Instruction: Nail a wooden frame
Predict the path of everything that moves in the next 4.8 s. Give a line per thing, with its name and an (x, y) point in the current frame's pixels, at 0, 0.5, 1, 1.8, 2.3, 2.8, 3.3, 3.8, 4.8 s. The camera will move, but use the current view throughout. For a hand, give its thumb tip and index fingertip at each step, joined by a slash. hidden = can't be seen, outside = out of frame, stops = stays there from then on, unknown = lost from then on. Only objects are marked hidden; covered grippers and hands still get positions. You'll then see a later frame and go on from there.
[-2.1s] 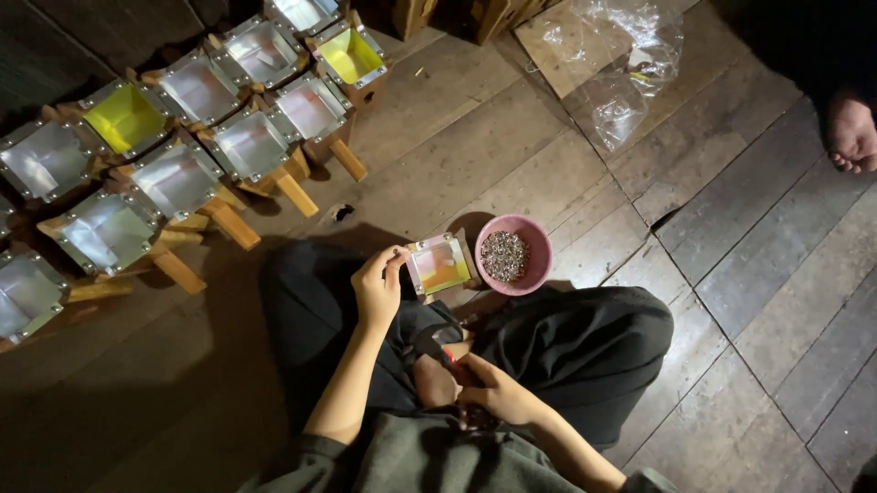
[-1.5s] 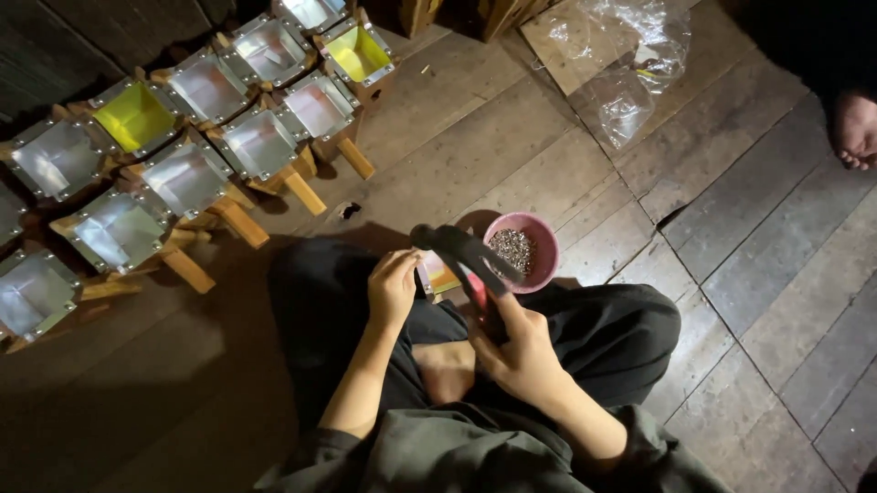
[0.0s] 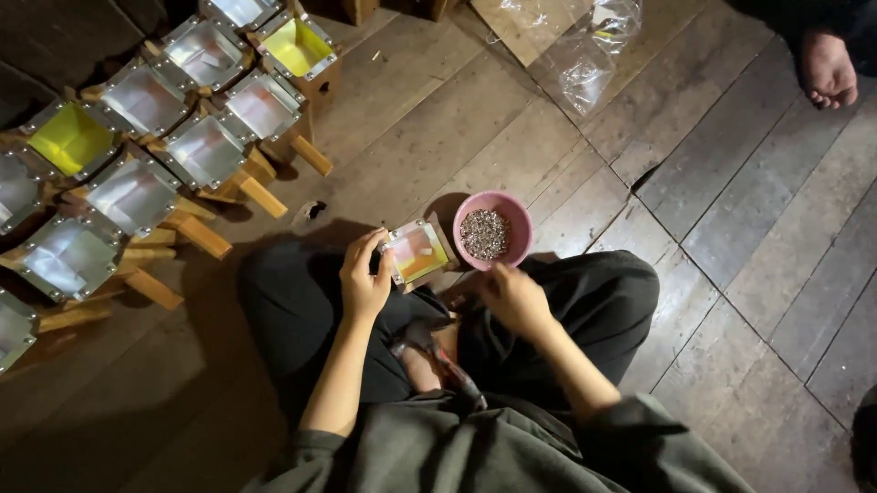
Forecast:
claw hammer with red and black handle: (444, 360) (444, 360) (444, 360) (444, 360) (444, 360) (444, 360) (442, 348) (444, 257) (403, 277)
wooden box frame with metal rim and yellow-pink lining: (417, 252) (419, 252) (413, 254) (396, 256) (398, 253) (399, 254) (403, 253) (402, 256) (398, 258)
left hand: (388, 247)/(385, 231) (386, 245)/(382, 239) (355, 251)/(364, 254) (386, 264)/(356, 254) (389, 262)/(357, 253) (393, 263)/(360, 252) (389, 266)/(362, 254) (384, 253)/(354, 258) (419, 289)/(365, 247)
right hand: (480, 293)/(487, 281) (476, 239)/(476, 233) (490, 242)/(493, 233) (371, 251)/(376, 252) (374, 246)/(380, 249) (401, 250)/(406, 262) (448, 373)/(440, 359) (449, 309)/(444, 276) (416, 312)/(406, 272)

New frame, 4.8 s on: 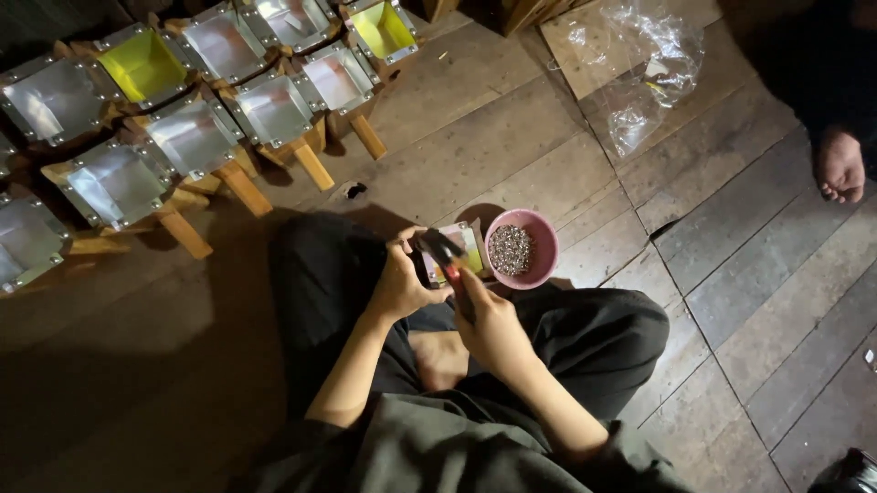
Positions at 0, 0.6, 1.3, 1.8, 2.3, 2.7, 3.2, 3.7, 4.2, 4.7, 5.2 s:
claw hammer with red and black handle: (452, 273) (461, 274) (453, 354) (459, 363) stops
wooden box frame with metal rim and yellow-pink lining: (451, 253) (450, 254) (455, 250) (454, 251) (451, 253) (461, 253) (463, 248) (462, 248) (462, 248) (460, 238) (466, 237)
left hand: (460, 288)/(418, 236) (454, 287)/(415, 241) (428, 243)/(410, 237) (429, 241)/(406, 238) (422, 247)/(403, 239) (453, 289)/(432, 285) (455, 286)/(441, 283) (457, 284)/(441, 284) (453, 286)/(446, 285) (473, 269)/(469, 267) (482, 268)/(467, 273)
right hand: (461, 309)/(461, 269) (466, 305)/(466, 277) (460, 383)/(454, 370) (466, 272)/(470, 259) (465, 260)/(469, 254) (480, 278)/(481, 273) (478, 281)/(480, 274) (469, 283)/(469, 271) (467, 286)/(472, 264) (473, 254)/(485, 238) (479, 251)/(487, 233)

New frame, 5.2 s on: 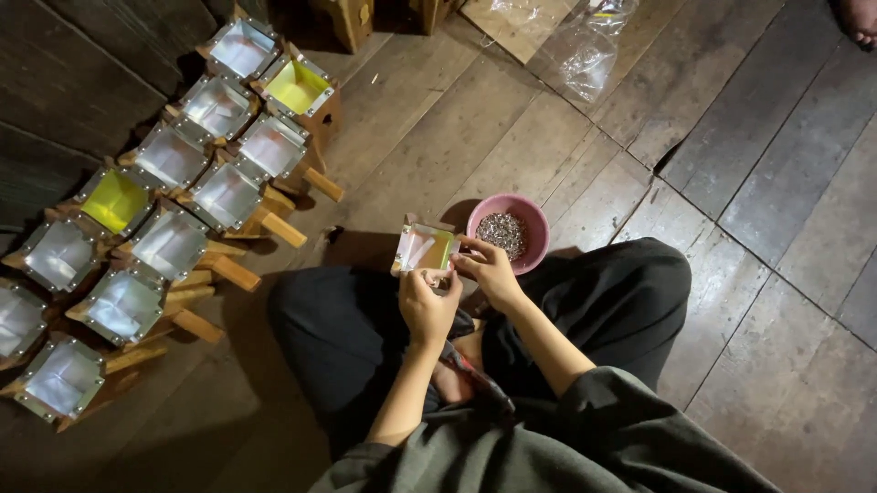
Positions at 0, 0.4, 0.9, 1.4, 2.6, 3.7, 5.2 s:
claw hammer with red and black handle: (467, 368) (467, 368) (467, 368) (467, 368) (513, 309) (515, 267) (466, 366)
left hand: (453, 273)/(436, 285) (455, 271)/(438, 280) (439, 234)/(442, 234) (448, 224)/(443, 221) (455, 232)/(450, 228) (457, 232)/(453, 224) (464, 259)/(429, 240)
right hand: (448, 258)/(454, 236) (449, 256)/(453, 235) (451, 252)/(450, 227) (450, 249)/(450, 227) (513, 350)/(509, 316) (513, 308)/(510, 271) (518, 214)/(511, 209)

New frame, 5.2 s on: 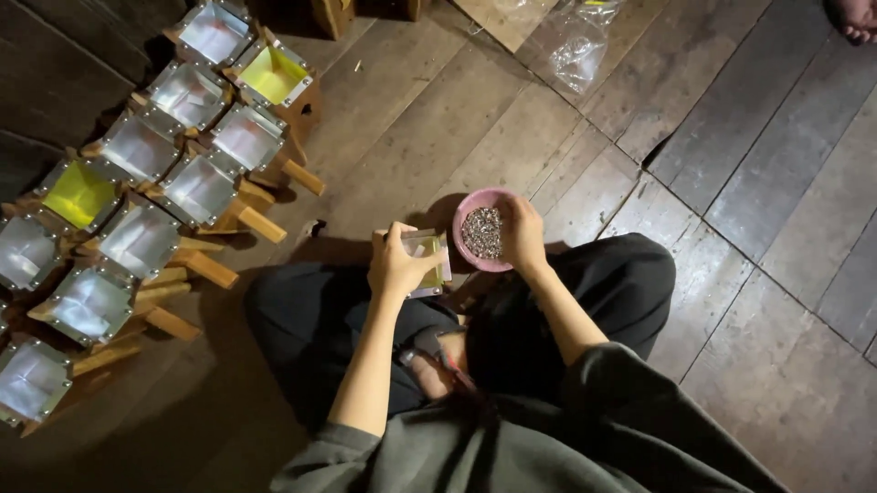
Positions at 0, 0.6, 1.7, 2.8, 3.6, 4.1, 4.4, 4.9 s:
claw hammer with red and black handle: (451, 367) (451, 367) (451, 367) (449, 363) (482, 262) (495, 274) (494, 325) (451, 360)
wooden box frame with metal rim and yellow-pink lining: (422, 262) (424, 261) (419, 261) (419, 262) (416, 260) (415, 262) (419, 264) (412, 244)
left hand: (449, 259)/(414, 238) (448, 258)/(414, 237) (447, 257)/(412, 236) (442, 257)/(412, 237) (441, 269)/(410, 236) (440, 272)/(410, 235) (416, 253)/(386, 225) (448, 236)/(457, 240)
right hand: (505, 211)/(498, 207) (497, 241)/(498, 235) (449, 237)/(453, 249) (454, 391)/(453, 368) (487, 303)/(488, 261) (496, 315)/(501, 275) (499, 360)/(489, 320) (461, 385)/(446, 363)

